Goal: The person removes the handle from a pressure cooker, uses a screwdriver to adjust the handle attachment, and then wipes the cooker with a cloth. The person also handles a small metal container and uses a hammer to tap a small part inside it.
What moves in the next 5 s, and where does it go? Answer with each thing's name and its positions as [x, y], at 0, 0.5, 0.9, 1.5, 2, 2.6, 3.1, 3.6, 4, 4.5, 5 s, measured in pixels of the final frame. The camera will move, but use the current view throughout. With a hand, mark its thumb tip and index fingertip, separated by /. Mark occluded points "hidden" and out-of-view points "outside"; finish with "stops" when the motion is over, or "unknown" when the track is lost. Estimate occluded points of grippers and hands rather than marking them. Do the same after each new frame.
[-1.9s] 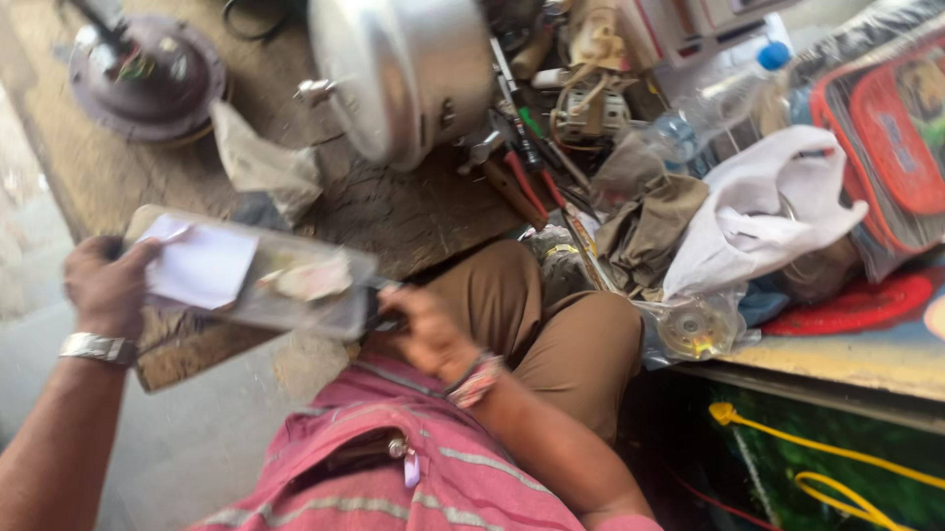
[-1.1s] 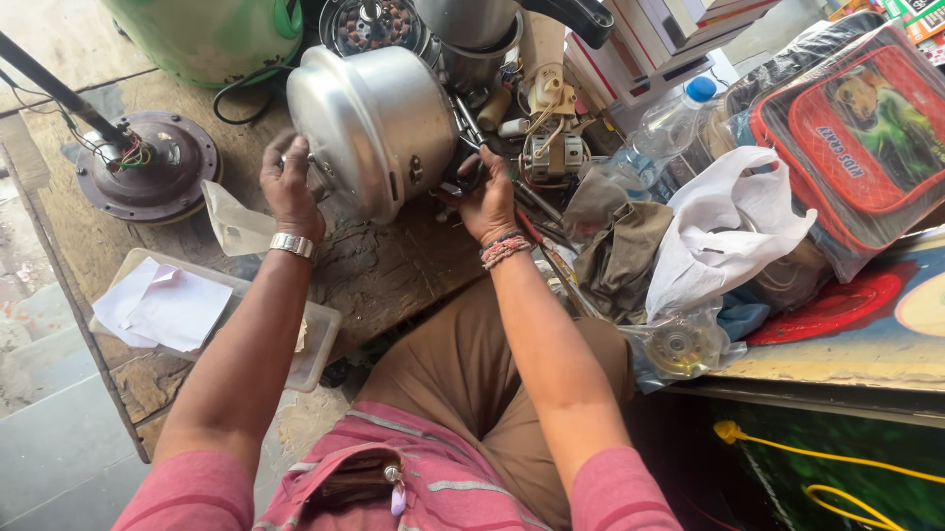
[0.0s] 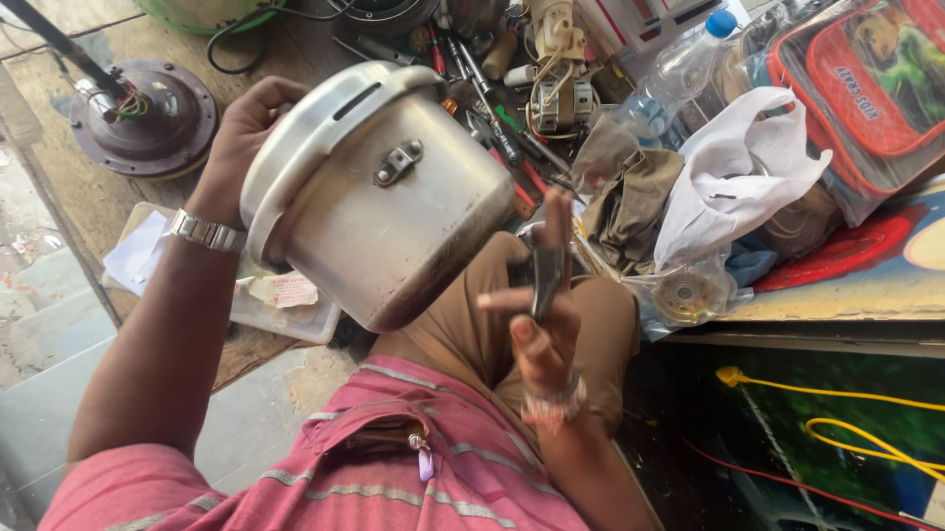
aluminium pressure cooker: [381, 195] [386, 204] [391, 206] [390, 207] [389, 214] [396, 214] [393, 219] [398, 214] [403, 175] [389, 125] [377, 125]
black cooker loop handle: [542, 276] [523, 256] [514, 184] [456, 165] [489, 208] [467, 137] [405, 172] [454, 168] [465, 153] [412, 137] [455, 170]
left hand: [317, 115]/[320, 98] [330, 134]/[327, 99] [322, 146]/[317, 111] [322, 152]/[316, 116] [324, 151]/[321, 114] [316, 156]/[307, 122] [334, 167]/[325, 131] [324, 176]/[300, 126] [282, 149]/[286, 116] [360, 122]/[324, 74] [324, 98]/[313, 62]
right hand: [532, 338]/[503, 316] [519, 300]/[477, 266] [489, 230]/[504, 156] [456, 224]/[452, 176] [466, 250]/[491, 158] [472, 118]/[486, 85] [405, 172]/[409, 106] [464, 205]/[512, 119] [476, 191]/[529, 126] [413, 170]/[439, 128] [458, 195]/[465, 160]

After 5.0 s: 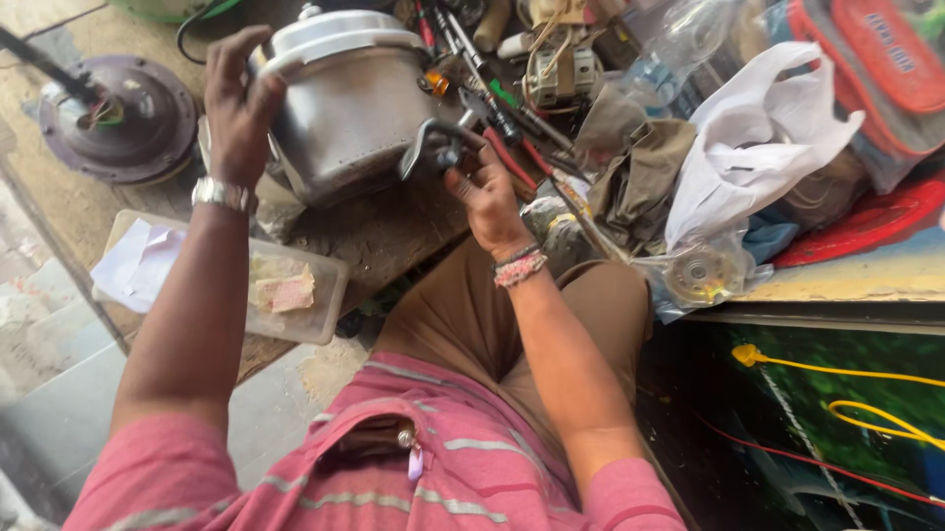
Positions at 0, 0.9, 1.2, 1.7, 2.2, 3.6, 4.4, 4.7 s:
black cooker loop handle: [439, 149] [388, 149] [393, 152] [410, 144] [440, 167] [448, 175] [417, 139] [419, 139]
left hand: [281, 85]/[263, 43] [374, 164]/[372, 152] [374, 165]/[374, 149] [412, 174]/[393, 160] [439, 193]/[424, 173] [401, 97]/[387, 91] [355, 64]/[324, 27] [354, 67]/[324, 28]
right hand: [445, 177]/[449, 136] [469, 172]/[460, 156] [463, 167]/[463, 167] [475, 177]/[467, 164] [458, 181]/[457, 170] [469, 197]/[466, 176] [436, 159]/[422, 144] [435, 155]/[425, 142]

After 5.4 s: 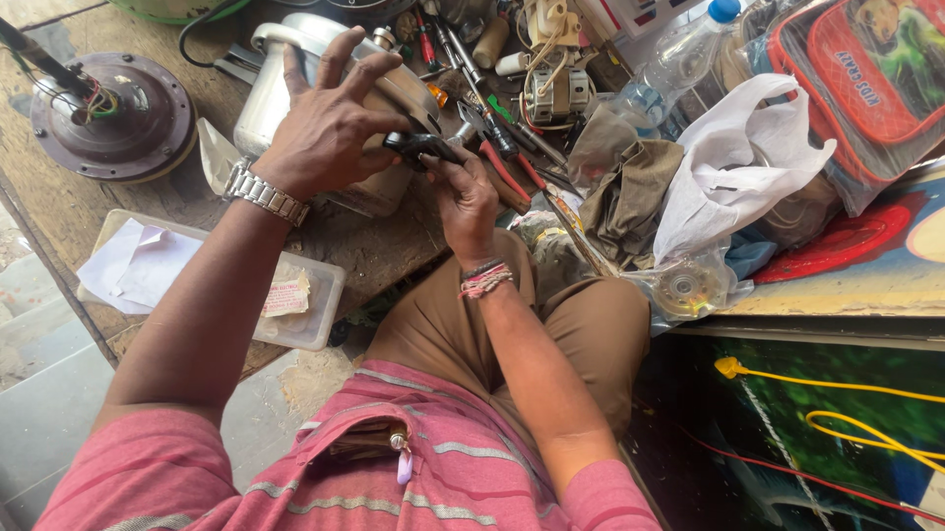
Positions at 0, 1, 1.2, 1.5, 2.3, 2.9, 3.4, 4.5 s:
black and orange screwdriver: [487, 118] [480, 92] [499, 111] [592, 176] [530, 192] [529, 188] stops
right hand: [436, 177]/[429, 159] [486, 141]/[495, 115] [517, 139]/[523, 115] [628, 200]/[673, 169] [562, 209]/[606, 182] [561, 206]/[604, 179] [548, 206]/[606, 164] [563, 188]/[578, 182]

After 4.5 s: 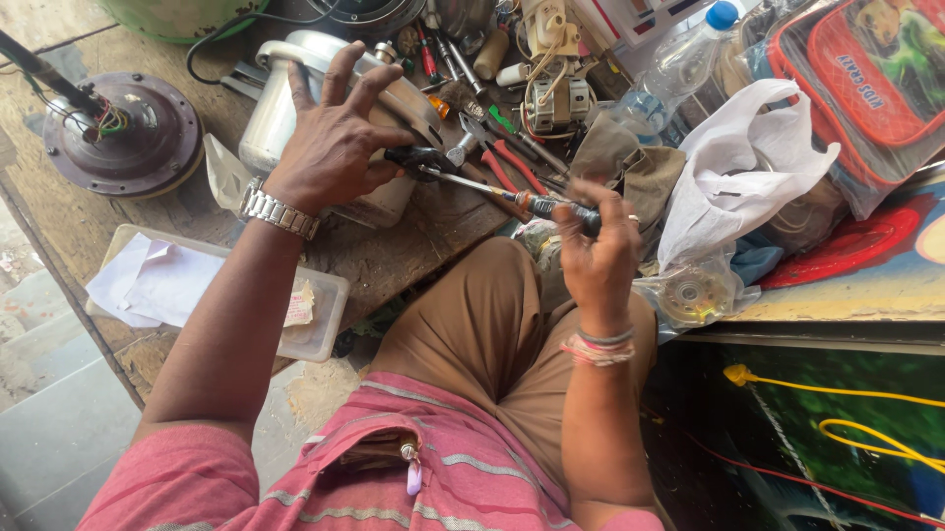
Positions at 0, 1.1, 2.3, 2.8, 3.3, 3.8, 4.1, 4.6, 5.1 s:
right hand: [564, 200]/[579, 194] [561, 210]/[583, 185] [573, 215]/[593, 184] [577, 199]/[599, 170] [558, 219]/[586, 189] [564, 223]/[580, 202] [566, 207]/[574, 197] [555, 237]/[560, 225] [550, 234]/[554, 222]

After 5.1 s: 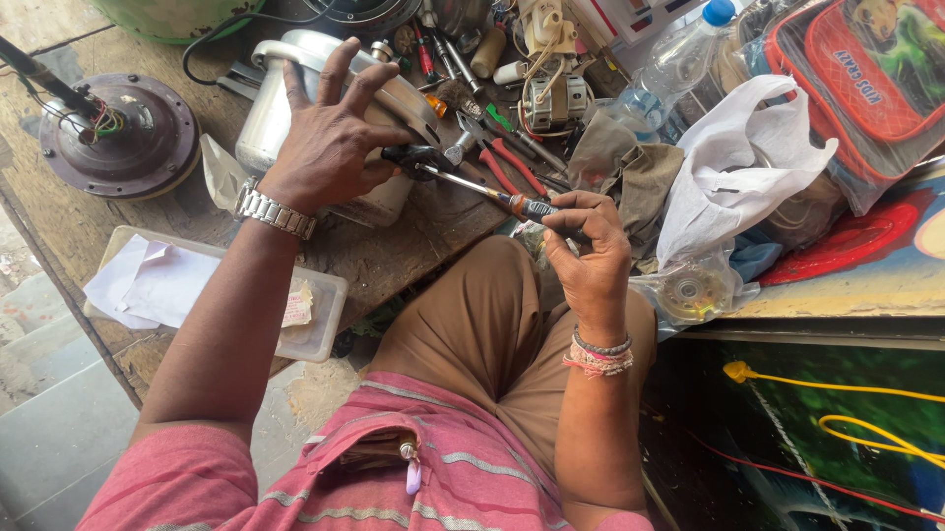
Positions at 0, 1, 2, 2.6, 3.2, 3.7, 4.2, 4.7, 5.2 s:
black cooker loop handle: [416, 159] [416, 159] [415, 161] [415, 154] [414, 154] [413, 155] [396, 154] stops
left hand: [389, 177]/[407, 145] [391, 178]/[407, 144] [387, 176]/[406, 146] [387, 171]/[405, 141] [388, 172]/[406, 139] [385, 171]/[407, 138] [276, 26]/[250, 9] [263, 26]/[280, 32] [258, 31]/[287, 31]
right hand: [545, 232]/[549, 220] [544, 233]/[543, 225] [543, 231]/[564, 194] [543, 224]/[552, 205] [536, 231]/[545, 207] [532, 234]/[544, 211] [529, 234]/[539, 212] [535, 233]/[537, 196] [522, 233]/[532, 190]

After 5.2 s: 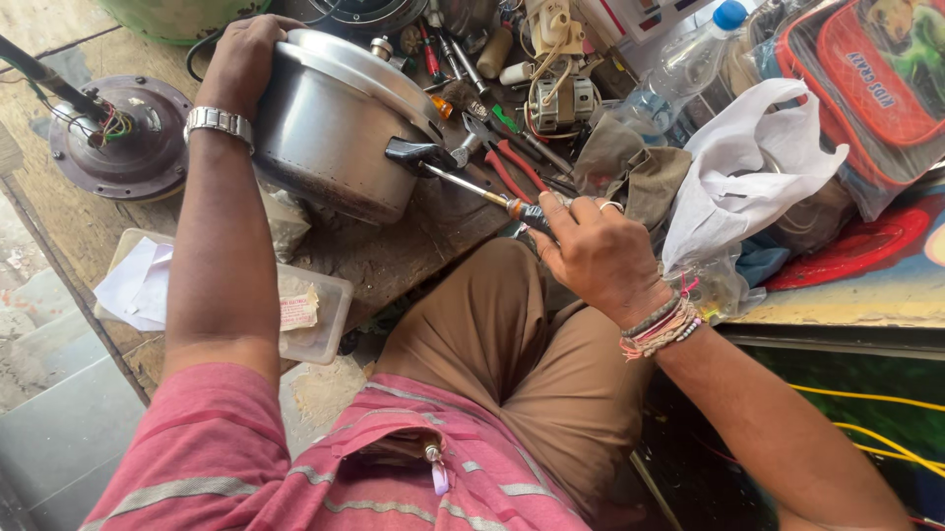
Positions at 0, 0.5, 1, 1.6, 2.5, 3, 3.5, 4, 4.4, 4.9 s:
aluminium pressure cooker: [345, 127] [343, 136] [341, 134] [341, 130] [340, 132] [339, 133] [338, 142] [338, 140] [338, 144] [341, 148]
black and orange screwdriver: [515, 208] [524, 212] [516, 209] [510, 207] [493, 201] [497, 222] [494, 227] [494, 228] [491, 224] [487, 215]
right hand: [536, 238]/[547, 195] [531, 238]/[546, 203] [527, 231]/[538, 201] [532, 226]/[495, 201] [523, 222]/[486, 195] [521, 242]/[483, 214] [523, 252]/[482, 221] [515, 253]/[483, 223] [510, 248]/[480, 218] [503, 246]/[477, 210]

